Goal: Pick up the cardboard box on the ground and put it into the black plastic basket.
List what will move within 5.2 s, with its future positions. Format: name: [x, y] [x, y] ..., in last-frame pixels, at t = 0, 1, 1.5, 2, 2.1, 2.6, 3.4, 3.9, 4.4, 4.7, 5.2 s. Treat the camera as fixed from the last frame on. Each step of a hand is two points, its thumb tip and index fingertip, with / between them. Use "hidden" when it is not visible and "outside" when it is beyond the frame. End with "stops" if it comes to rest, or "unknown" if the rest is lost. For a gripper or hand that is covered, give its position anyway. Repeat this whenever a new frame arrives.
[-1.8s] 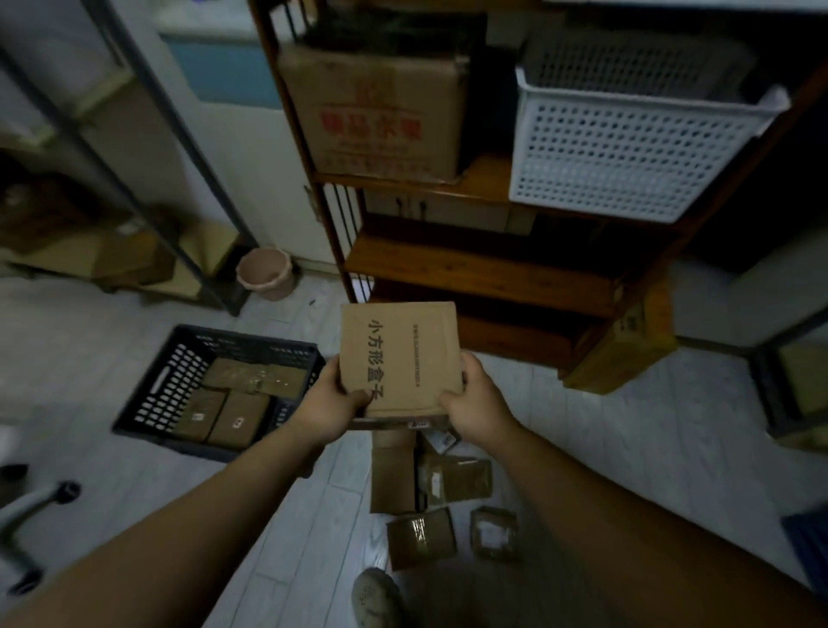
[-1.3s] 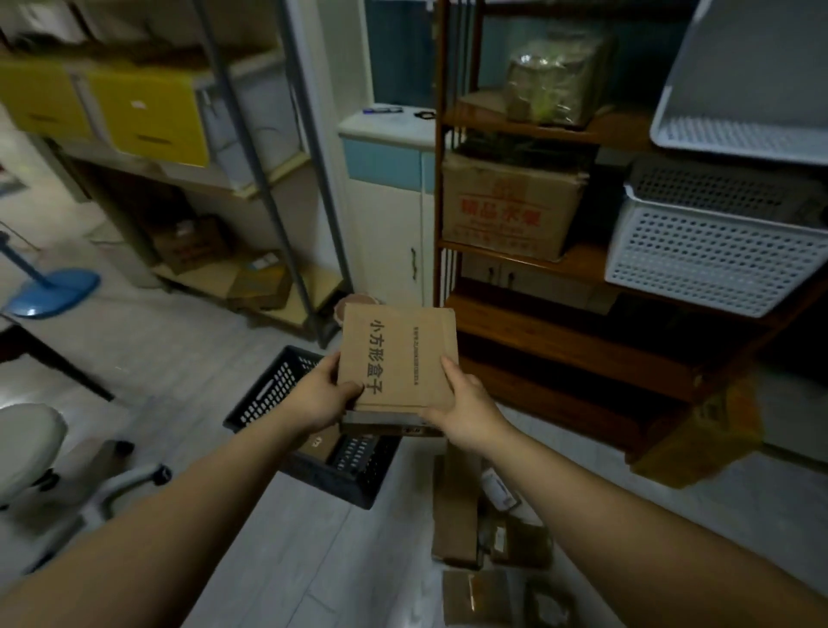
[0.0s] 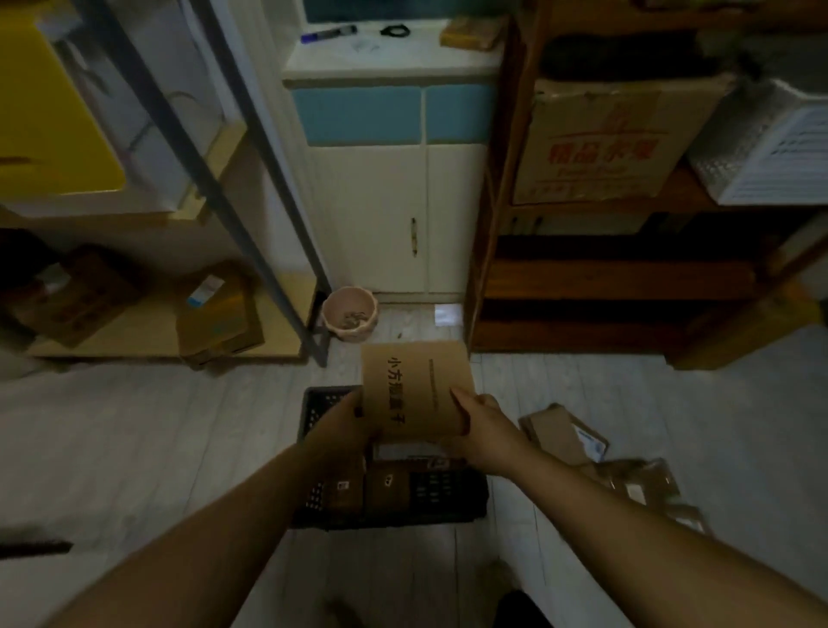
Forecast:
square cardboard box with printed Chinese characters: [415, 391] [433, 461] [434, 475] [441, 475] stops
right hand: [433, 439]/[449, 383] [452, 492]/[448, 458] [444, 488]/[450, 467] [449, 471]/[461, 436] [455, 474]/[467, 430] [669, 624]/[717, 552] outside outside [755, 516]/[741, 491] [679, 521]/[672, 491] [585, 495]/[589, 485]

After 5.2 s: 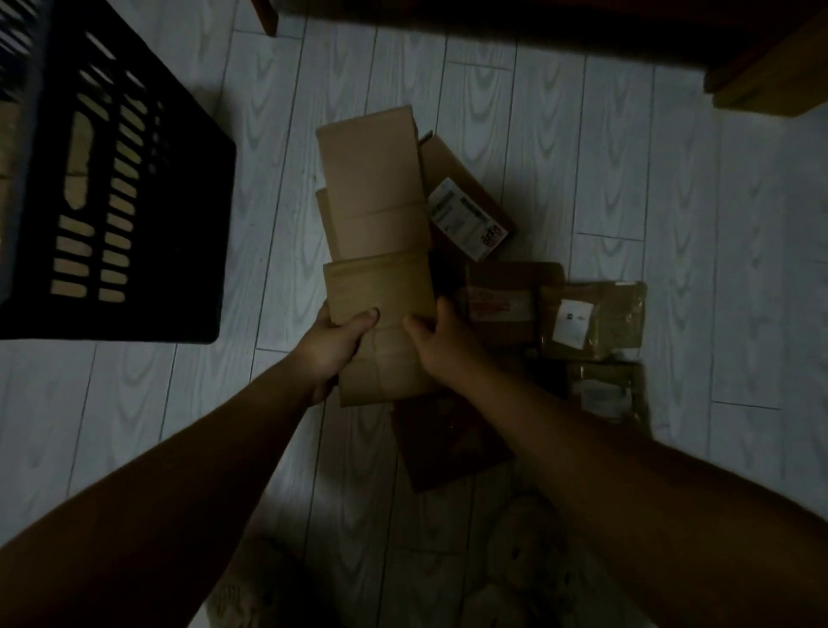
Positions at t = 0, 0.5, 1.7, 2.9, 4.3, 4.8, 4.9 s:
plain rectangular cardboard box: [382, 328] [220, 380] hidden hidden outside outside outside
left hand: [381, 306]/[360, 299] [79, 350]/[128, 256] unknown
right hand: [405, 312]/[435, 295] [235, 306]/[352, 250] unknown

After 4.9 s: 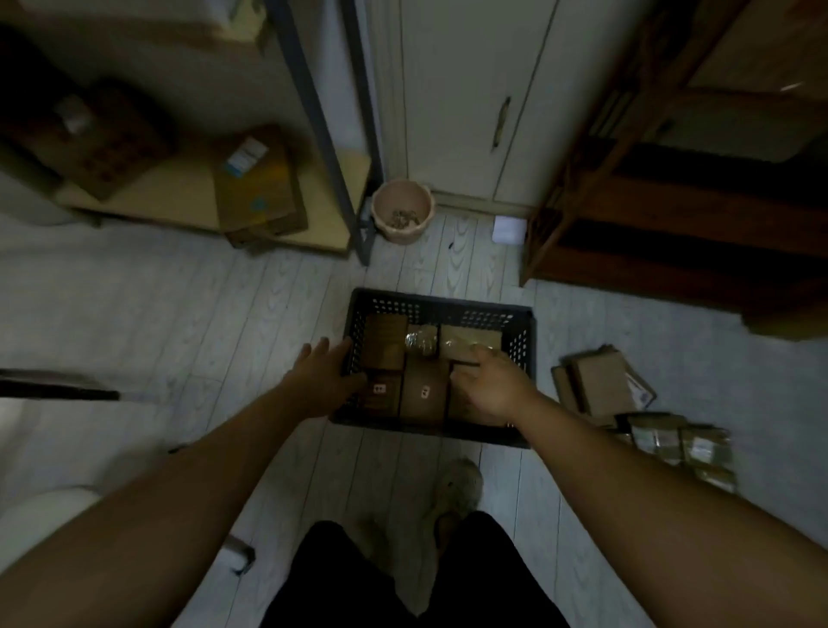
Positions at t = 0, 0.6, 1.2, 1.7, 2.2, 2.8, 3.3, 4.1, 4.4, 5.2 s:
oblong cardboard box with shiny tape: [706, 447] [706, 447] [706, 447] [706, 447] [706, 447] [706, 447] [701, 440] [784, 434] outside outside
left hand: [366, 373]/[345, 332] [684, 542]/[660, 401] outside outside outside outside/[810, 465] [725, 454]/[699, 432] [795, 447]/[782, 417] outside outside
right hand: [449, 369]/[461, 346] outside outside outside outside outside [726, 452]/[720, 428] outside outside outside

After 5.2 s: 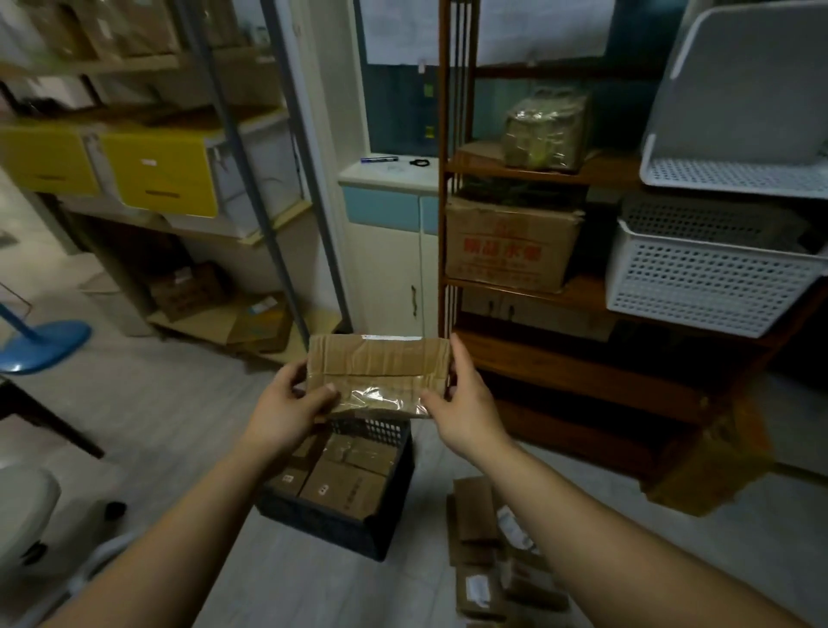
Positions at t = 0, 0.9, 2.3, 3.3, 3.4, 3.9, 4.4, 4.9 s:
oblong cardboard box with shiny tape: [378, 375] [246, 307] [277, 461] [278, 457] [280, 454] [290, 460] [281, 474] [279, 474]
left hand: [329, 383]/[320, 353] [227, 325]/[224, 285] [269, 453]/[274, 453] [274, 451]/[281, 437] [278, 446]/[283, 433] [287, 442]/[292, 425] [268, 471]/[278, 452] [269, 472]/[271, 466]
right hand: [421, 389]/[452, 327] [245, 325]/[256, 299] [281, 457]/[288, 449] [277, 463]/[288, 451] [282, 457]/[292, 448] [297, 456]/[302, 448] [288, 482]/[299, 462] [294, 475]/[311, 468]

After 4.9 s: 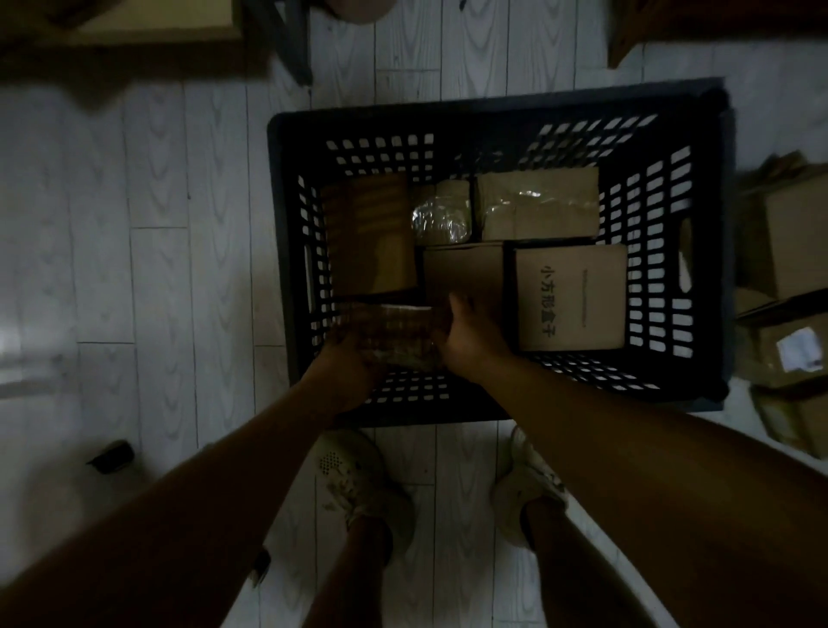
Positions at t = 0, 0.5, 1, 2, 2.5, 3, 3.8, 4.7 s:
left hand: [381, 357]/[364, 331] outside/[294, 462] unknown
right hand: [433, 331]/[448, 294] outside/[794, 366] unknown

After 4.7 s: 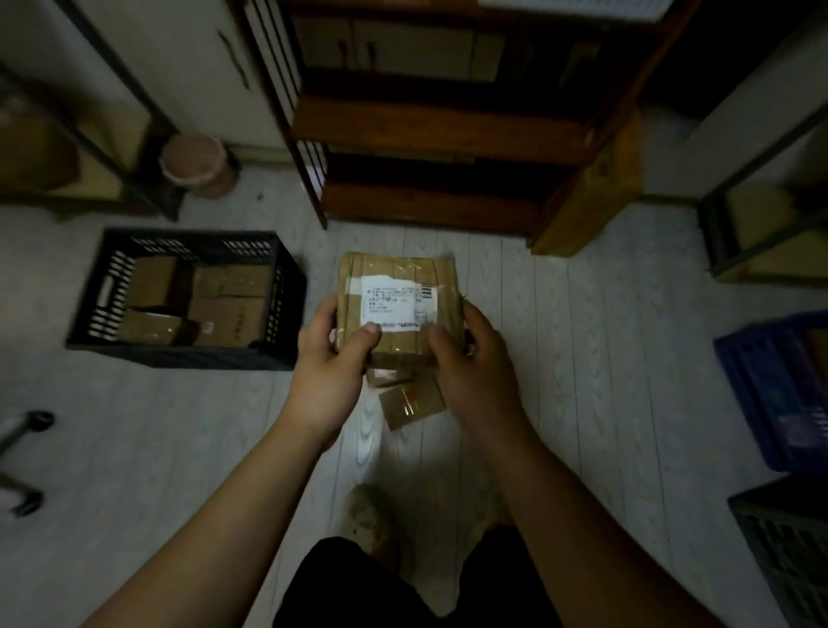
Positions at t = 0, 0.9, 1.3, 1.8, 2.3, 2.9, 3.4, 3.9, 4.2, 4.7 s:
small taped cardboard box with white label: [399, 308] outside outside outside outside [157, 262] [196, 273] stops
right hand: [429, 324]/[433, 293] outside outside outside outside [161, 282]/[166, 251] [201, 294]/[197, 268] [113, 261]/[144, 235] outside/[42, 178] outside

